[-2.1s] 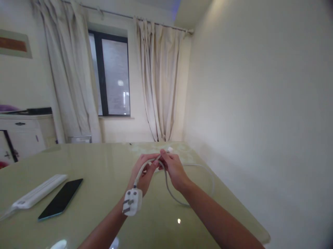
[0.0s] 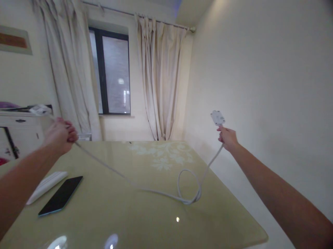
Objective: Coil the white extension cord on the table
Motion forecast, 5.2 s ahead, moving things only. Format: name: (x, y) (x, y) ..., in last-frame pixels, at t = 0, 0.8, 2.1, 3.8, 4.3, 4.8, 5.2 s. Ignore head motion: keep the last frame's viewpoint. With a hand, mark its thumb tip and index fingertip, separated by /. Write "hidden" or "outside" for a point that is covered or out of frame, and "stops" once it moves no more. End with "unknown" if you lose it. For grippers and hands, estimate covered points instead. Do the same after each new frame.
white extension cord with small socket block: (174, 197) (157, 192) (151, 191) (161, 179) (158, 183) (155, 183) (153, 188)
left hand: (72, 112)/(78, 119) (155, 135)/(153, 142) (155, 145)/(152, 146) (97, 135)/(102, 140) (167, 141)/(168, 144) (155, 146)/(154, 147) (155, 156)/(160, 150)
right hand: (218, 124)/(218, 130) (157, 129)/(155, 143) (150, 138)/(145, 146) (208, 141)/(209, 147) (162, 141)/(162, 145) (157, 148)/(154, 146) (157, 139)/(154, 147)

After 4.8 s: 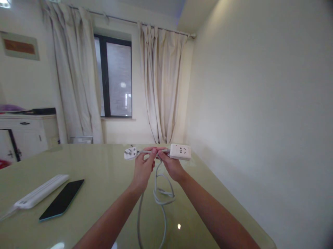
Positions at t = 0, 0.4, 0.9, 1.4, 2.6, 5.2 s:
white extension cord with small socket block: (157, 188) (155, 193) (155, 190) (154, 192) (148, 174) (116, 167)
left hand: (157, 149)/(156, 150) (157, 160)/(162, 154) (153, 160)/(157, 159) (150, 152)/(153, 153) (104, 157)/(104, 158) outside
right hand: (159, 152)/(156, 150) (159, 142)/(156, 151) unknown

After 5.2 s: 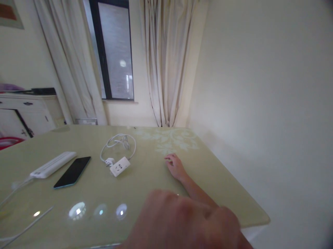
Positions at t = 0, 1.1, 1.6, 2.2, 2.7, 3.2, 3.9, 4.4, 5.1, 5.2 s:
white extension cord with small socket block: (120, 147) (145, 149) (145, 148) (149, 151) (156, 161) (158, 163) (158, 165) (156, 160) (159, 158) (159, 158)
left hand: outside/(192, 230) (164, 171)/(165, 172) (149, 155)/(150, 157) (126, 159)/(129, 156) (145, 160)/(143, 162) (146, 155)/(145, 155) (159, 169)/(160, 163) (138, 154)/(140, 153) (152, 162)/(143, 152) (153, 164)/(147, 156)
right hand: (168, 161)/(164, 159) (164, 160)/(162, 162) (165, 162)/(163, 164) (176, 163)/(174, 157) (163, 161)/(166, 146) (167, 155)/(161, 150) (162, 163)/(153, 152) (183, 155)/(181, 151) (191, 148)/(184, 151) (192, 147)/(184, 151)

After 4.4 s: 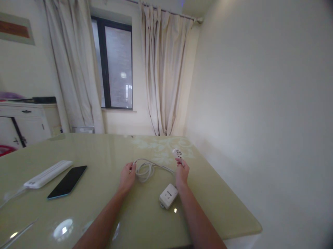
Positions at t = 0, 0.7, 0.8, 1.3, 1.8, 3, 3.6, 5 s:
white extension cord with small socket block: (152, 169) (155, 167) (156, 168) (151, 168) (150, 168) (155, 169) (155, 168) (126, 170)
left hand: (135, 164)/(137, 162) (148, 172)/(140, 162) (149, 174)/(144, 166) (134, 165)/(136, 161) (143, 173)/(145, 171) (152, 174)/(155, 175) (148, 170)/(149, 171) (147, 170)/(148, 171)
right hand: (179, 164)/(177, 160) (187, 157)/(180, 160) (187, 156)/(180, 160) (185, 155)/(178, 159) (182, 156)/(178, 158) (163, 161)/(163, 168) (160, 165)/(162, 167) (153, 173)/(156, 162)

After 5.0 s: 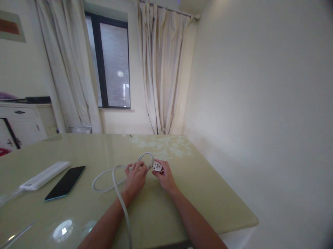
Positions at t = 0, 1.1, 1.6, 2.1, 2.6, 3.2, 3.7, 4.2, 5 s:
white extension cord with small socket block: (125, 169) (128, 173) (128, 173) (127, 174) (124, 174) (119, 177) (123, 178) (136, 166) (141, 167)
left hand: (146, 169)/(147, 170) (148, 172)/(149, 177) (149, 173)/(151, 174) (150, 174)/(149, 177) (150, 174)/(143, 172) (147, 170)/(143, 174) (145, 179)/(145, 175) (152, 178)/(150, 182) unknown
right hand: (152, 171)/(155, 161) (150, 169)/(150, 169) (151, 170)/(154, 165) (154, 169)/(155, 172) (158, 167)/(157, 169) unknown

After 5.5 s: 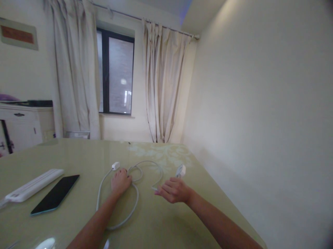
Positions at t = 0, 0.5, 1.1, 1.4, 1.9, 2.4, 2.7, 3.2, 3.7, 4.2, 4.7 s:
white extension cord with small socket block: (136, 178) (130, 181) (139, 189) (141, 192) (137, 190) (135, 191) (131, 189) (130, 190) (130, 192) (132, 202) (131, 197)
right hand: (157, 193)/(162, 191) (167, 185)/(166, 187) (160, 168)/(161, 166) (151, 176)/(153, 179) (150, 176)/(151, 179) (150, 175)/(152, 178) (156, 174)/(158, 179) (151, 186)/(149, 185) (153, 184)/(157, 185) (148, 184)/(154, 187) (158, 177)/(160, 172)

